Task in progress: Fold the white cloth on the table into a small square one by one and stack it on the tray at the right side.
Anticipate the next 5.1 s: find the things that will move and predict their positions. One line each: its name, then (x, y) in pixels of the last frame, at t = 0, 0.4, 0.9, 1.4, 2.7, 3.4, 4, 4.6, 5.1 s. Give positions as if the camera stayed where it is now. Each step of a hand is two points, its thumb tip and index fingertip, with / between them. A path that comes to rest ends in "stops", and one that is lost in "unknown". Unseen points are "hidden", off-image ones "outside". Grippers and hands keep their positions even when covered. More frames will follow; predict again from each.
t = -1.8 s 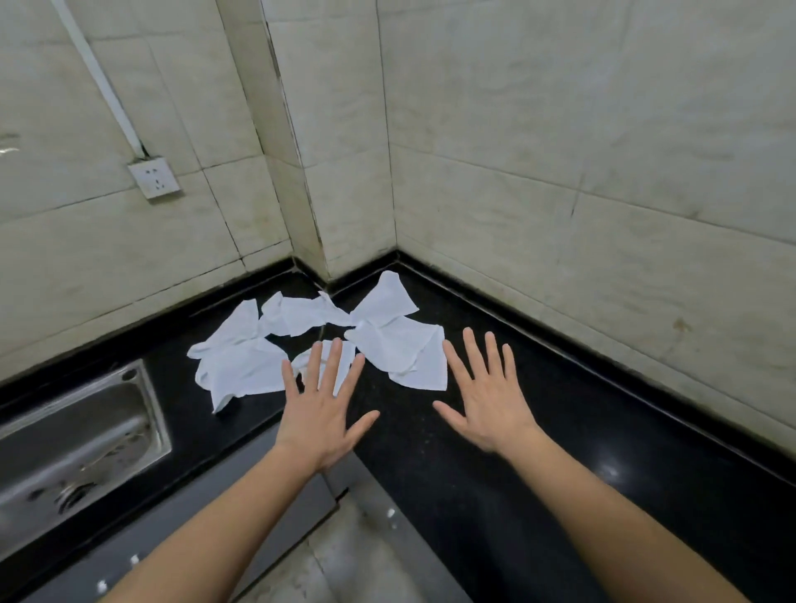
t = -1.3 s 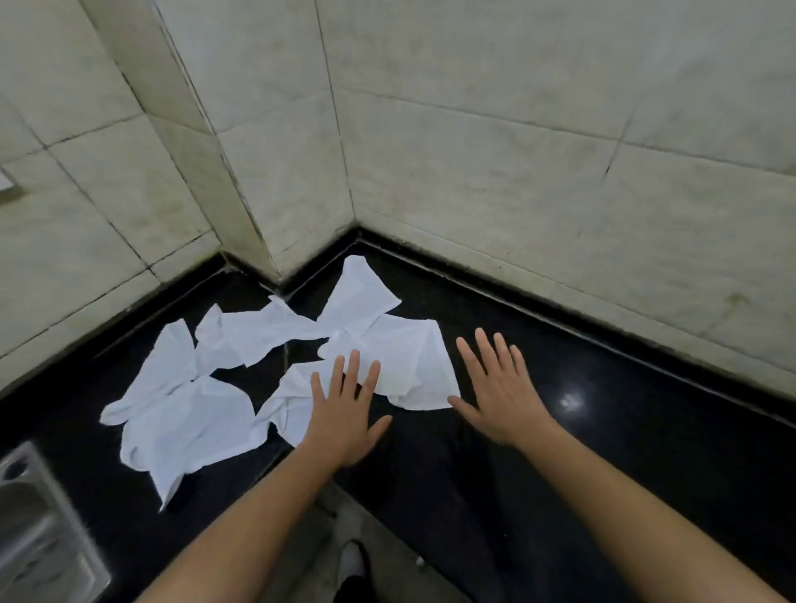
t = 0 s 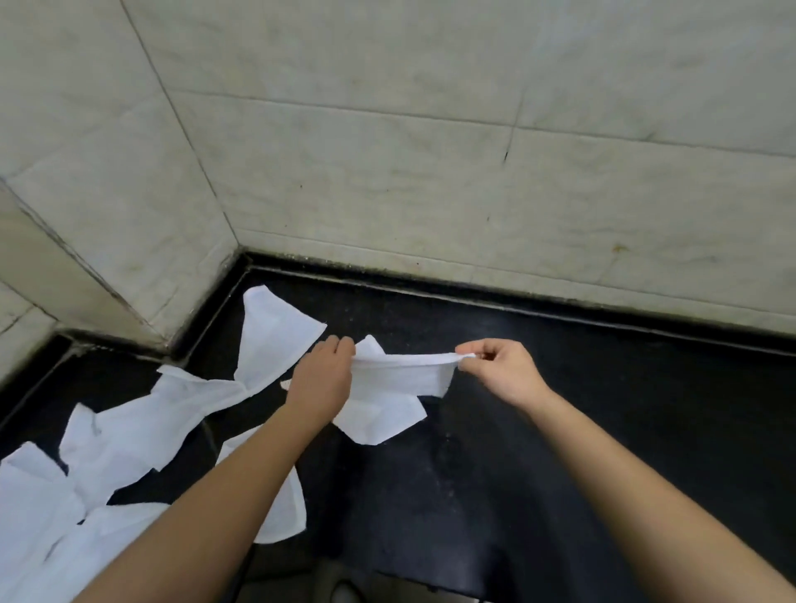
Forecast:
white square cloth: (400, 374) (469, 397) (506, 404) (520, 363) (498, 444) stops
left hand: (335, 368)/(345, 358) (420, 395)/(420, 376) (457, 373)/(465, 365) (458, 375)/(461, 369) (439, 410)/(435, 406) (468, 444)/(466, 421) (443, 458)/(444, 439) (496, 459)/(493, 421) (457, 429)/(440, 406)
right hand: (461, 363)/(456, 358) (538, 379)/(539, 384) (586, 389)/(585, 391) (594, 395)/(591, 388) (556, 427)/(557, 420) (529, 446)/(530, 417) (538, 473)/(537, 452) (555, 452)/(555, 451) (550, 445)/(549, 440)

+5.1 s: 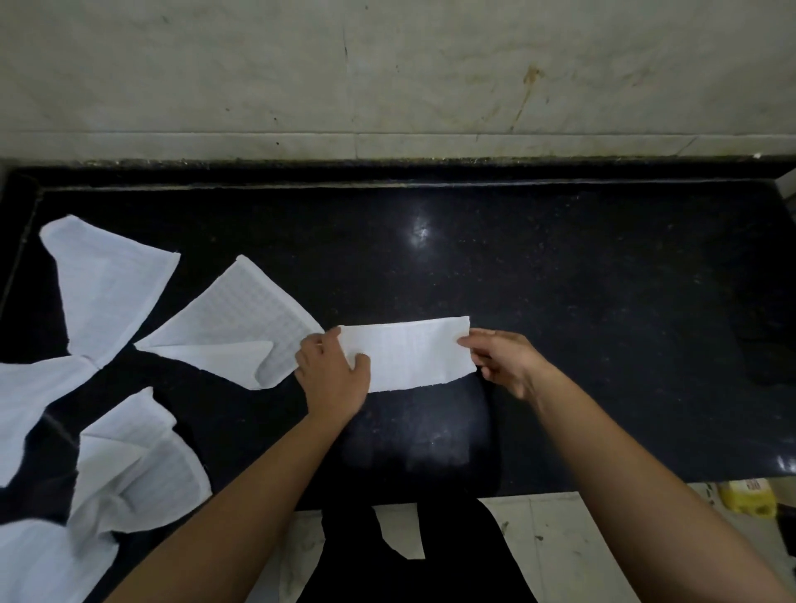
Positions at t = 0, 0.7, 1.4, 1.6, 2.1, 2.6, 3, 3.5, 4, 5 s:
white square cloth: (404, 354) (359, 357) (369, 361) (371, 358) (368, 370) (366, 390) (377, 366) (331, 309) (599, 432) outside
left hand: (358, 352)/(337, 330) (302, 356)/(314, 352) (353, 381)/(347, 333) (355, 382)/(349, 328) (357, 366)/(338, 336) (360, 365)/(373, 321) (352, 360)/(350, 351) (287, 287)/(291, 276) (552, 399)/(557, 354) outside
right hand: (459, 346)/(459, 338) (337, 355)/(350, 342) (384, 380)/(391, 330) (387, 378)/(396, 327) (400, 380)/(411, 364) (396, 379)/(399, 374) (400, 356)/(401, 330) (374, 310)/(361, 272) (649, 435)/(654, 380) outside

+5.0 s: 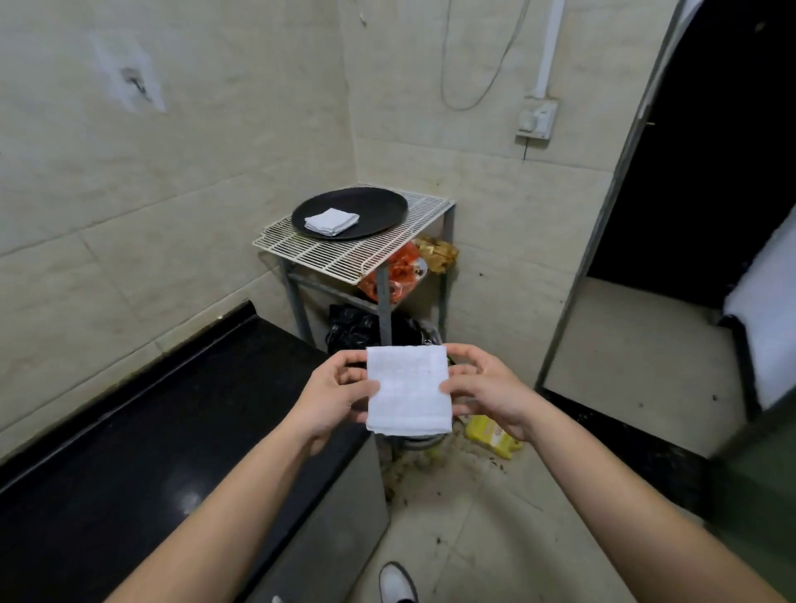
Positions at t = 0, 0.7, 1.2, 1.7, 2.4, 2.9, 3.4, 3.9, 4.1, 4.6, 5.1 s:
white square cloth: (408, 390) (383, 228) (342, 205) (336, 209) (336, 211) (340, 201) (340, 201) hidden hidden hidden hidden
left hand: (379, 386)/(378, 361) (363, 231)/(358, 219) (327, 210)/(317, 209) (322, 219)/(310, 215) (323, 223)/(313, 218) (308, 194)/(283, 185) (246, 293)/(193, 292) outside outside outside outside
right hand: (443, 389)/(437, 355) (402, 225)/(397, 210) (352, 198)/(348, 192) (343, 203)/(337, 199) (344, 207)/(339, 200) (338, 180)/(328, 167) (266, 253)/(243, 225) outside outside outside outside

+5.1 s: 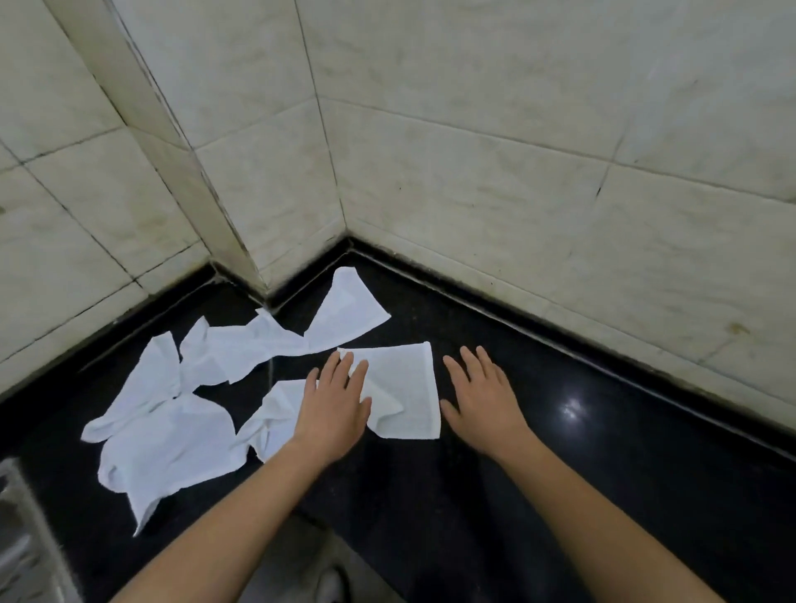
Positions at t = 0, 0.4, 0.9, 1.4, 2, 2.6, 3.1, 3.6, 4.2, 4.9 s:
white square cloth: (396, 390) (395, 381) (391, 405) (389, 399) (422, 376) (429, 433) (423, 456) (432, 446) (428, 440) (439, 446)
left hand: (366, 407)/(357, 372) (384, 404)/(405, 387) (361, 426)/(368, 421) (352, 384)/(350, 380) (367, 319)/(369, 319) (351, 467)/(355, 462) (357, 459)/(365, 456) (392, 394)/(391, 391) (402, 412)/(405, 393) (423, 450)/(432, 409)
right hand: (441, 394)/(450, 350) (433, 423)/(442, 384) (435, 470)/(428, 464) (416, 440)/(420, 439) (479, 352)/(477, 354) (460, 504)/(458, 498) (458, 515)/(460, 500) (489, 436)/(491, 433) (458, 441)/(468, 424) (481, 452)/(507, 452)

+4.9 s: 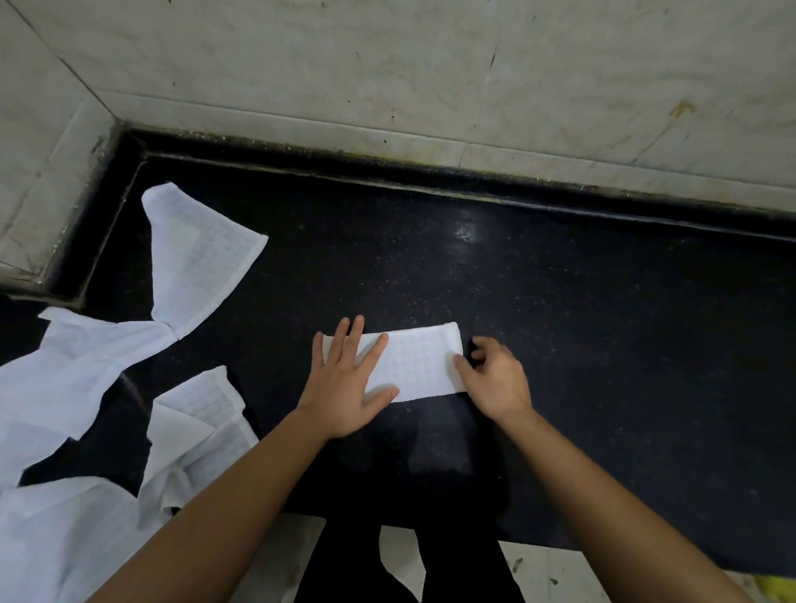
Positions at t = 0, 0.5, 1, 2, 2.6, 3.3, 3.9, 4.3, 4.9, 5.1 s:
white square cloth: (400, 363) (402, 365) (360, 369) (354, 372) (354, 372) (359, 392) (397, 363) (385, 372) (628, 548) outside
left hand: (393, 385)/(380, 332) (401, 389)/(385, 330) (300, 357)/(308, 354) (331, 397)/(322, 350) (335, 400)/(327, 341) (329, 372)/(317, 341) (372, 362)/(372, 349) (366, 329)/(380, 328) (578, 525)/(584, 491) outside/(782, 599)
right hand: (455, 354)/(475, 336) (452, 355)/(452, 353) (362, 354)/(366, 341) (372, 397)/(381, 341) (375, 404)/(380, 338) (384, 394)/(393, 382) (412, 357)/(416, 351) (449, 327)/(418, 335) (679, 567)/(664, 507) outside

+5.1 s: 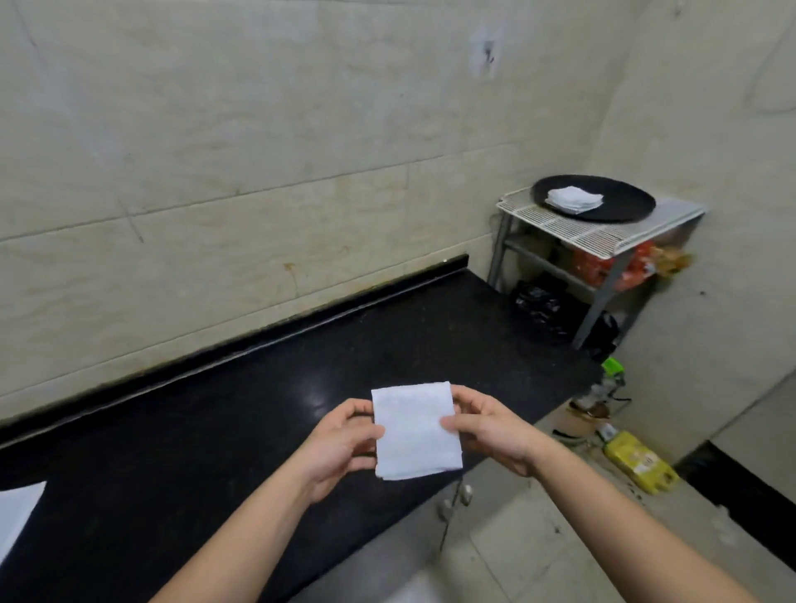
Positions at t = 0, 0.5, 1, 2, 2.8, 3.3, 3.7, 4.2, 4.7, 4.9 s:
white square cloth: (415, 430) (677, 390) (694, 282) (606, 180) (594, 187) (613, 176) (613, 176) hidden hidden hidden
left hand: (383, 436)/(383, 418) (641, 383)/(627, 370) (668, 277)/(662, 270) (590, 186)/(584, 180) (578, 199)/(575, 190) (585, 168)/(564, 162) (574, 216)/(542, 208) (551, 360)/(500, 364) (449, 539)/(375, 576) (355, 563)/(265, 599)
right hand: (444, 425)/(428, 398) (718, 418)/(692, 363) (725, 294)/(706, 262) (617, 182)/(603, 175) (605, 194)/(590, 185) (618, 161)/(608, 152) (583, 197)/(561, 184) (523, 319)/(491, 287) (434, 454)/(384, 421) (356, 479)/(306, 448)

